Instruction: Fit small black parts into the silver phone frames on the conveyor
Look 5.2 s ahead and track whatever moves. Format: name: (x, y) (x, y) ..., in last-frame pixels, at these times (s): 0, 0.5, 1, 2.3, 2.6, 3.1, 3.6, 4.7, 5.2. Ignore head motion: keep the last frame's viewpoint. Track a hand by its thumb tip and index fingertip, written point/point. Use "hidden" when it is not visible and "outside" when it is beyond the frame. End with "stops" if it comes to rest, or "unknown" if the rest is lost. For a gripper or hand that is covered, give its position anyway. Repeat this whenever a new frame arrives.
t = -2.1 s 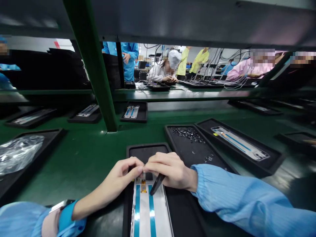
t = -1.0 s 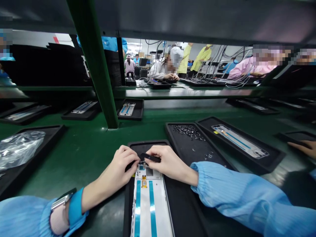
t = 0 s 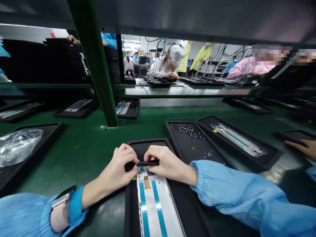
black tweezers: (148, 163) (146, 162) (147, 148) (148, 150) (153, 143) (148, 141) (205, 162) hidden hidden
silver phone frame with blue strips: (156, 204) (157, 205) (159, 205) (158, 204) (161, 206) (168, 206) hidden (134, 109) (134, 109)
black foam tray: (162, 197) (162, 197) (162, 197) (162, 197) (162, 197) (165, 196) hidden (138, 111) (138, 111)
clear plastic parts bag: (17, 146) (17, 146) (17, 146) (17, 146) (17, 146) (17, 146) (17, 146) (17, 146) (24, 147)
left hand: (136, 164)/(138, 168) (138, 165)/(143, 167) (143, 166)/(142, 171) (140, 163)/(140, 169) (138, 164)/(140, 169) (141, 191)/(143, 192) unknown
right hand: (147, 165)/(147, 164) (148, 164)/(147, 165) (149, 162)/(146, 163) (141, 159)/(143, 161) (143, 151)/(148, 154) (141, 152)/(143, 151) (178, 168)/(182, 170) unknown

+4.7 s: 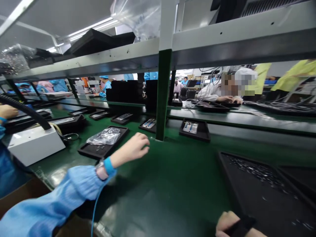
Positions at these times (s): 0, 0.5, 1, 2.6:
black tweezers: hidden hidden (202, 198) (125, 130)
clear plastic parts bag: (105, 136) (109, 136) (113, 136) (116, 138)
left hand: (149, 149)/(149, 147) (101, 142)/(100, 141) (114, 131)/(111, 134) (118, 133)/(118, 136)

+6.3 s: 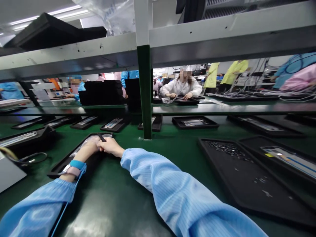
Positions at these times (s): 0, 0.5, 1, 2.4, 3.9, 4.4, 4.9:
black tweezers: (102, 138) (97, 135) (97, 135) (272, 80) (270, 145) (264, 148) (262, 147)
clear plastic parts bag: (94, 142) (87, 138) (89, 140) (124, 154) hidden hidden hidden
silver phone frame with blue strips: (195, 122) (195, 122) (195, 122) (195, 122) (195, 122) (182, 119) (180, 114)
black foam tray: (195, 123) (195, 123) (195, 123) (195, 123) (195, 123) (178, 120) (178, 115)
handful of small black parts: hidden hidden hidden (192, 150) (257, 180) stops
right hand: (98, 144)/(100, 148) (90, 139)/(94, 132) (93, 143)/(94, 145) (248, 101)/(220, 91) (261, 145)/(255, 149) (254, 147)/(250, 152) (254, 148)/(248, 151)

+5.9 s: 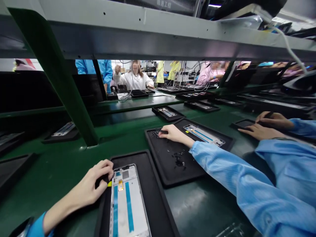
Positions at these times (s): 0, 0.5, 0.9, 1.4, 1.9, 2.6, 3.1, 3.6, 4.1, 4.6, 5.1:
black tweezers: (163, 132) (162, 134) (161, 128) (120, 176) (121, 174) (129, 154) (128, 158) (128, 163) (125, 165) (121, 171) (118, 175)
silver phone frame with blue strips: (127, 203) (131, 205) (130, 205) (127, 196) (127, 199) (128, 201) (123, 204) (125, 214) stops
left hand: (107, 179)/(108, 181) (114, 181)/(111, 188) (114, 177)/(112, 183) (118, 162)/(120, 173) (117, 161)/(119, 172) (123, 164)/(124, 165) (118, 166)/(120, 169) (110, 176)/(116, 170) (111, 177)/(119, 173) (111, 176)/(119, 174) (110, 180)/(121, 174)
right hand: (161, 136)/(160, 136) (159, 138)/(162, 138) (160, 131)/(161, 133) (123, 170)/(125, 168) (127, 165)/(123, 165) (120, 163)/(121, 164) (122, 162)/(123, 165) (125, 168)/(124, 171) (124, 169)/(124, 171) (125, 174)/(123, 173) (125, 174)/(123, 174)

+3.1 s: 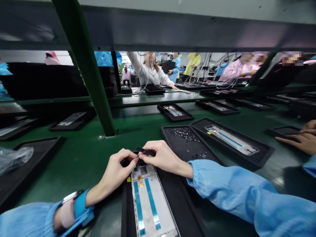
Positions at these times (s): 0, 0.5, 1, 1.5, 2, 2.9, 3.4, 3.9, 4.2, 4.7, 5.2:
black tweezers: (146, 152) (145, 157) (142, 159) (138, 163) (135, 167) (140, 151) (140, 151) (142, 151) (145, 155) (146, 159) (146, 146)
silver phone frame with blue strips: (150, 199) (152, 208) (152, 208) (153, 207) (153, 209) (150, 209) (150, 208) (150, 206) (150, 209) (151, 211) (154, 208)
left hand: (137, 158)/(137, 162) (128, 167)/(133, 162) (129, 168)/(136, 166) (129, 167)/(136, 166) (128, 170)/(138, 166) (129, 167)/(136, 169) (135, 164)/(137, 166) (131, 156)/(131, 160) (130, 159)/(131, 161) (131, 166)/(132, 172) (130, 156)/(127, 164)
right hand: (141, 156)/(141, 159) (142, 161)/(141, 164) (141, 163)/(140, 164) (141, 167)/(140, 166) (142, 167)/(140, 167) (141, 163)/(141, 166) (141, 162)/(141, 165) (142, 159)/(143, 164) (147, 164)/(146, 166) (145, 174)/(145, 176) (139, 159)/(145, 163)

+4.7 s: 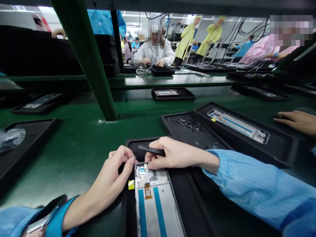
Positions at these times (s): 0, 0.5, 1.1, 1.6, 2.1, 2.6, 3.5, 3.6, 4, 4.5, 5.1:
black tweezers: (152, 150) (153, 136) (152, 142) (152, 143) (153, 141) (195, 157) hidden hidden (216, 156) (154, 142) (164, 127)
silver phone frame with blue strips: (156, 209) (161, 210) (158, 217) (157, 216) (157, 215) outside (144, 219) (144, 215) hidden (159, 212) (162, 205)
left hand: (133, 157)/(134, 162) (134, 147)/(130, 156) (139, 151)/(132, 163) (141, 153)/(133, 164) (141, 152)/(133, 163) (117, 170)/(120, 169) (115, 197)/(122, 212) (113, 199)/(123, 210) (121, 172)/(127, 176) (147, 147)/(137, 154) (146, 149)/(140, 154)
right hand: (151, 167)/(149, 168) (144, 151)/(151, 155) (145, 159)/(150, 163) (145, 160)/(152, 164) (145, 158)/(150, 162) (156, 173)/(149, 168) unknown

